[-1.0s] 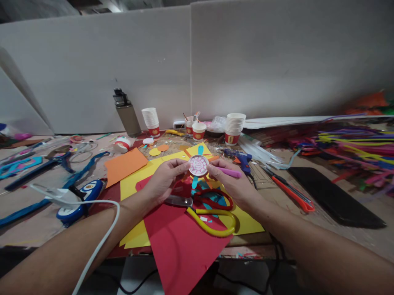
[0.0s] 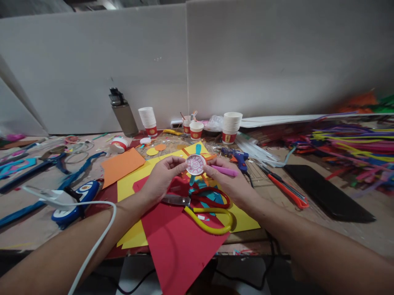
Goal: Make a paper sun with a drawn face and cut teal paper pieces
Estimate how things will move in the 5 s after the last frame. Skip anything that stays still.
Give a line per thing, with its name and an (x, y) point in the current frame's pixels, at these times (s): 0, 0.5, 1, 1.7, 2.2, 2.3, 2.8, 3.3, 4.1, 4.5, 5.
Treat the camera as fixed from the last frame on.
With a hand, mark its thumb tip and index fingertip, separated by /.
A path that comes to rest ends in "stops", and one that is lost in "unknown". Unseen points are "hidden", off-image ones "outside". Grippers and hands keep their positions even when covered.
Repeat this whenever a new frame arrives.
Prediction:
round white paper craft with drawn face and petals: (196, 165) (195, 165) (196, 167) (153, 132) (145, 134) (144, 134) (145, 135) (146, 137) stops
pink marker: (225, 170) (224, 172) (221, 177) (218, 177) (217, 182) (217, 182) (217, 184) (217, 184) (244, 158) (244, 155) (230, 162)
left hand: (189, 163)/(187, 163) (194, 170)/(188, 163) (198, 177)/(191, 162) (158, 135)/(152, 131) unknown
right hand: (204, 166)/(203, 169) (203, 168)/(203, 170) (199, 173)/(199, 172) (199, 175)/(199, 169) (198, 180)/(197, 173) (197, 181)/(196, 174) (196, 183)/(195, 175) (197, 183)/(195, 176) (227, 147)/(221, 149) (229, 148)/(224, 150) (215, 158)/(211, 160)

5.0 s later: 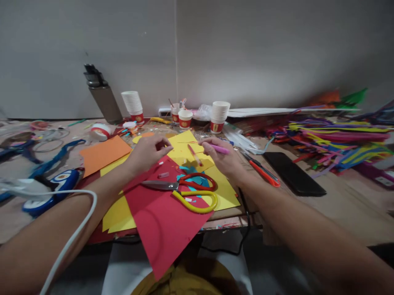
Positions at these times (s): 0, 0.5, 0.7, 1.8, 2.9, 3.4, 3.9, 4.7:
pink marker: (217, 148) (209, 155) (211, 154) (209, 153) (207, 153) stops
clear marker cap: (163, 175) hidden hidden hidden (184, 159) (186, 157) (186, 157) (189, 157)
left hand: (170, 149)/(169, 149) (164, 176)/(165, 176) (173, 162)/(172, 162) (184, 157)/(182, 148) (184, 161)/(182, 158) (186, 160)/(186, 156) (187, 161)/(185, 159) (189, 162)/(184, 161)
right hand: (203, 144)/(198, 147) (196, 151)/(193, 153) (197, 149)/(194, 150) (195, 153)/(195, 152) (192, 157)/(193, 156) stops

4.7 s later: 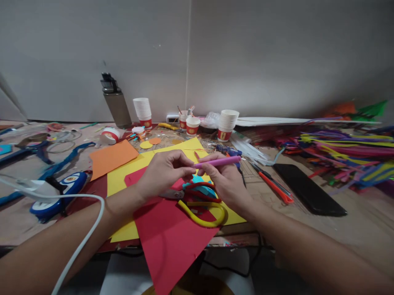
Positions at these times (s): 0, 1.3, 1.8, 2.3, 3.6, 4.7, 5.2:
pink marker: (219, 162) (251, 175) (250, 174) stops
scissors with red and yellow handles: (188, 198) (188, 198) (188, 198) (188, 199) (219, 169) (209, 159) (209, 159)
left hand: (198, 171)/(193, 170) (147, 134)/(145, 141) (170, 155)/(168, 157) (175, 163)/(175, 164) (174, 154)/(172, 161) (183, 178)/(184, 179) (179, 173)/(178, 175)
right hand: (200, 164)/(200, 165) (243, 168)/(249, 170) (221, 165)/(221, 167) (202, 196)/(196, 188) (224, 181)/(225, 175) (203, 178)/(204, 179) (203, 175)/(204, 178)

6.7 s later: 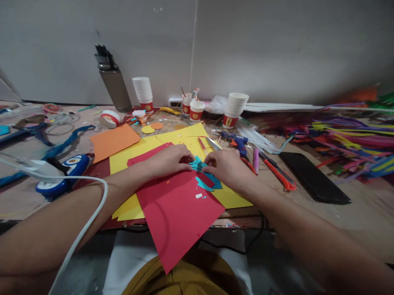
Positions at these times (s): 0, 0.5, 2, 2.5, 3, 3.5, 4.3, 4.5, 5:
bunch of teal paper pieces: (197, 165) (199, 164) (199, 168) (198, 162) (197, 168) (197, 168) (194, 155) (195, 155) (192, 146)
left hand: (192, 167)/(193, 163) (192, 166)/(193, 164) (194, 167)/(194, 167) (194, 164)/(195, 163) (192, 166)/(195, 166) (191, 167)/(194, 167) (190, 157)/(188, 159) (192, 159)/(189, 159) (192, 150)/(188, 153)
right hand: (203, 168)/(206, 167) (205, 169)/(208, 169) (204, 170)/(205, 171) (200, 166)/(202, 163) (199, 172)/(198, 164) (201, 166)/(200, 164) (206, 172)/(205, 174) (206, 172)/(206, 175) (205, 156)/(202, 156)

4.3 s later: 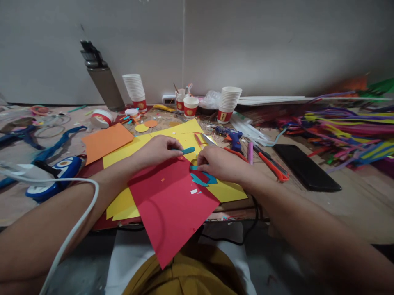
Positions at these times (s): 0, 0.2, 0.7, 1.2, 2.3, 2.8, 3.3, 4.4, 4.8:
bunch of teal paper pieces: (188, 151) (189, 151) (186, 142) (185, 139) (184, 142) (180, 139) (183, 141) stops
left hand: (184, 154)/(182, 155) (186, 155)/(184, 156) (186, 146)/(182, 149) (185, 145)/(181, 143) (185, 146)/(186, 147) (183, 144)/(182, 143) (186, 146)/(185, 144) (186, 145)/(185, 142) (189, 147)/(188, 142)
right hand: (201, 167)/(200, 170) (200, 168)/(201, 170) (199, 152)/(196, 152) (194, 152)/(196, 154) (195, 145)/(197, 146) (197, 147)/(198, 147) (197, 152)/(191, 149) (198, 152)/(194, 150) (195, 147)/(193, 146)

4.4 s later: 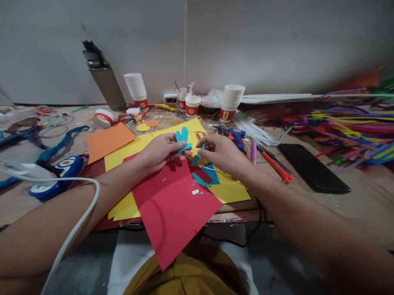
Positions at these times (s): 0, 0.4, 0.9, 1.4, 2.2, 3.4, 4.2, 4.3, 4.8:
bunch of teal paper pieces: (183, 139) (184, 140) (189, 144) (189, 144) (189, 144) (186, 142) (181, 155) (180, 157) (180, 161)
single teal paper petal: hidden hidden hidden hidden hidden hidden (198, 145) (197, 145) (200, 135)
left hand: (187, 144)/(186, 141) (190, 147)/(190, 142) (193, 152)/(193, 146) (192, 151)/(192, 145) (196, 153)/(194, 147) (193, 147)/(191, 142) (184, 158)/(179, 157) (184, 159)/(180, 156) (187, 137)/(184, 142)
right hand: (200, 151)/(196, 149) (197, 147)/(195, 146) (198, 139)/(200, 145) (199, 140)/(201, 146) (193, 144)/(198, 145) (191, 152)/(196, 152) (201, 145)/(202, 145) (201, 144)/(202, 145) (203, 136)/(208, 137)

